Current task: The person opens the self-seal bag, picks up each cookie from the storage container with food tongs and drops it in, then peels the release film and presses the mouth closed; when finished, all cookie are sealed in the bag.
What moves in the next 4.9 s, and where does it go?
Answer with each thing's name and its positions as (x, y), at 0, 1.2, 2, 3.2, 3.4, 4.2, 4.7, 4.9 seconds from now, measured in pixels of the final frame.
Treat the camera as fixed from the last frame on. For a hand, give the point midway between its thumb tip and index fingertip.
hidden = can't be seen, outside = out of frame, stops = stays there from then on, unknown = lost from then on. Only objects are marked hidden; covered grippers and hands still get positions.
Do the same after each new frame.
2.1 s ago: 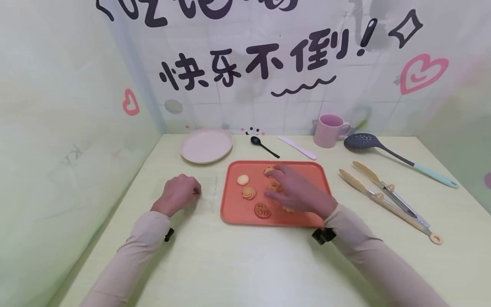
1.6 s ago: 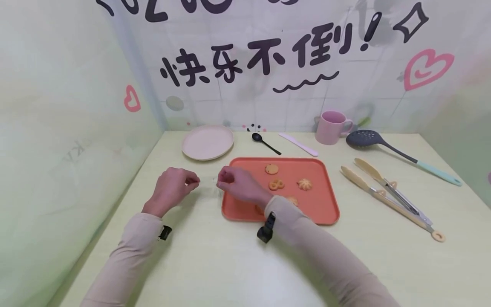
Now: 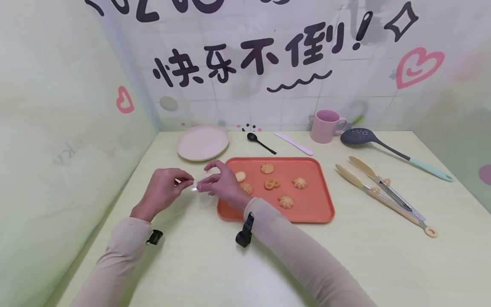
clear plastic self-seal bag: (193, 188) (194, 176) (194, 179) (204, 179) (211, 180) (199, 185) (201, 191) (199, 190)
left hand: (192, 182) (185, 171) (181, 165) (201, 179) (200, 180) (185, 174) (182, 178) (184, 179)
right hand: (200, 179) (202, 172) (205, 194) (205, 171) (205, 172) (210, 190) (258, 183) (301, 183)

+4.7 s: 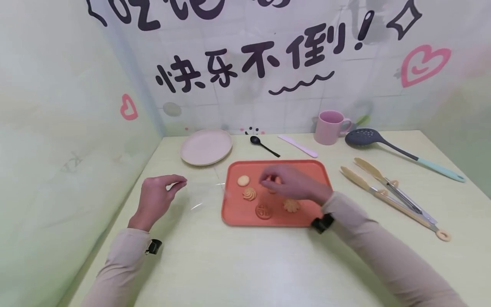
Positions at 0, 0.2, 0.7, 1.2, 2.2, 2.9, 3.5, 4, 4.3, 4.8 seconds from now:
food tongs with beige tips: (391, 194) (391, 194) (387, 189) (384, 184) (352, 181) (346, 180) (320, 176) (279, 179) (260, 184) (241, 190)
star-shaped ridged cookie: (304, 186) (304, 186) (304, 186) (304, 186) (304, 186) (297, 183) (274, 181) (237, 186) (218, 191) (203, 197)
right hand: (261, 186) (305, 186) (385, 182) (384, 181) (346, 185) (341, 183) (317, 181) (278, 185) (257, 188) (239, 194)

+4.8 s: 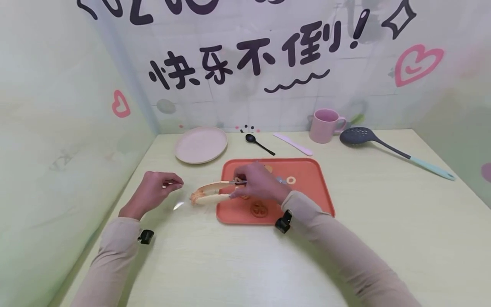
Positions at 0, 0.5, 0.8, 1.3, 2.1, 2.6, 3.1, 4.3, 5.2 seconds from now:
food tongs with beige tips: (236, 188) (240, 183) (231, 187) (217, 189) (238, 189) (282, 184) (281, 186) (223, 193) (294, 182)
star-shaped ridged cookie: (197, 196) (202, 187) (192, 196) (179, 199) (173, 202) stops
round swirl cookie: (244, 193) (244, 193) (244, 193) (244, 193) (244, 193) (244, 193) (244, 193) (189, 199) (188, 203)
left hand: (182, 186) (174, 187) (180, 188) (182, 188) (181, 192) (174, 194) (174, 193) (177, 191) (178, 191)
right hand: (234, 193) (235, 189) (228, 194) (212, 195) (232, 195) (275, 187) (277, 191) (220, 198) (286, 185)

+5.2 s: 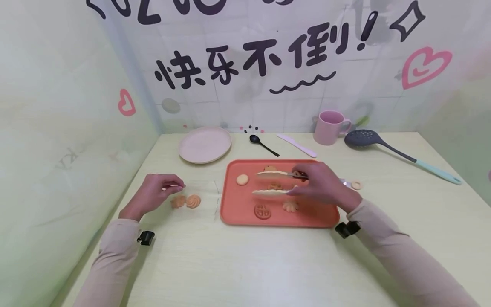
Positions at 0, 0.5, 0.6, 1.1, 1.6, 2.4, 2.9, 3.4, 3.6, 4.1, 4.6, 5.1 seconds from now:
food tongs with beige tips: (299, 183) (317, 185) (317, 186) (303, 185) (269, 189) (234, 195) (234, 190) (225, 191) (227, 190) (220, 193) (218, 193) (223, 192)
pretzel-shaped cookie: (275, 187) (275, 187) (275, 186) (262, 186) (227, 193) (198, 196) (198, 192) (188, 194) (192, 193) (184, 196) stops
right hand: (291, 186) (311, 189) (311, 189) (299, 190) (262, 194) (231, 201) (230, 197) (221, 195) (222, 193) (217, 197) (212, 197) (221, 197)

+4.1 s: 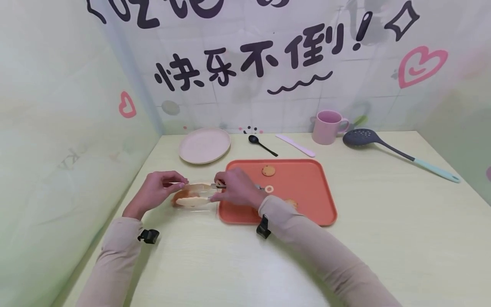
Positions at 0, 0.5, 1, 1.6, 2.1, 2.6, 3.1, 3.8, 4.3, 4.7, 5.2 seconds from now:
food tongs with beige tips: (218, 192) (216, 193) (221, 191) (281, 190) (300, 194) (295, 194) (261, 188) (235, 191) (233, 187) (229, 189) (230, 190)
dark brown patterned cookie: (260, 211) (260, 211) (260, 211) (260, 211) (260, 211) (256, 206) (222, 196) (197, 196) (197, 191) (192, 195) (194, 197)
right hand: (215, 196) (210, 196) (219, 197) (274, 194) (294, 198) (289, 198) (253, 192) (231, 196) (226, 193) (223, 193) (226, 195)

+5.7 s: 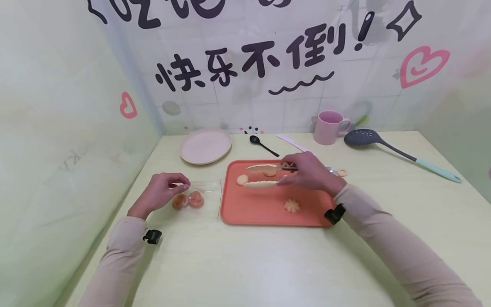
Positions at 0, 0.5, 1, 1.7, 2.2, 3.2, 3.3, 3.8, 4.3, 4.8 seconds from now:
food tongs with beige tips: (288, 174) (308, 169) (308, 170) (307, 171) (302, 173) (245, 190) (242, 189) (235, 190) (223, 194) (223, 194)
round speckled cookie: (269, 172) (269, 172) (269, 171) (270, 172) (265, 173) (211, 195) (208, 190) (202, 190) (190, 194) (191, 201)
right hand: (279, 177) (304, 172) (304, 174) (301, 173) (296, 178) (238, 195) (236, 196) (229, 197) (218, 198) (216, 197)

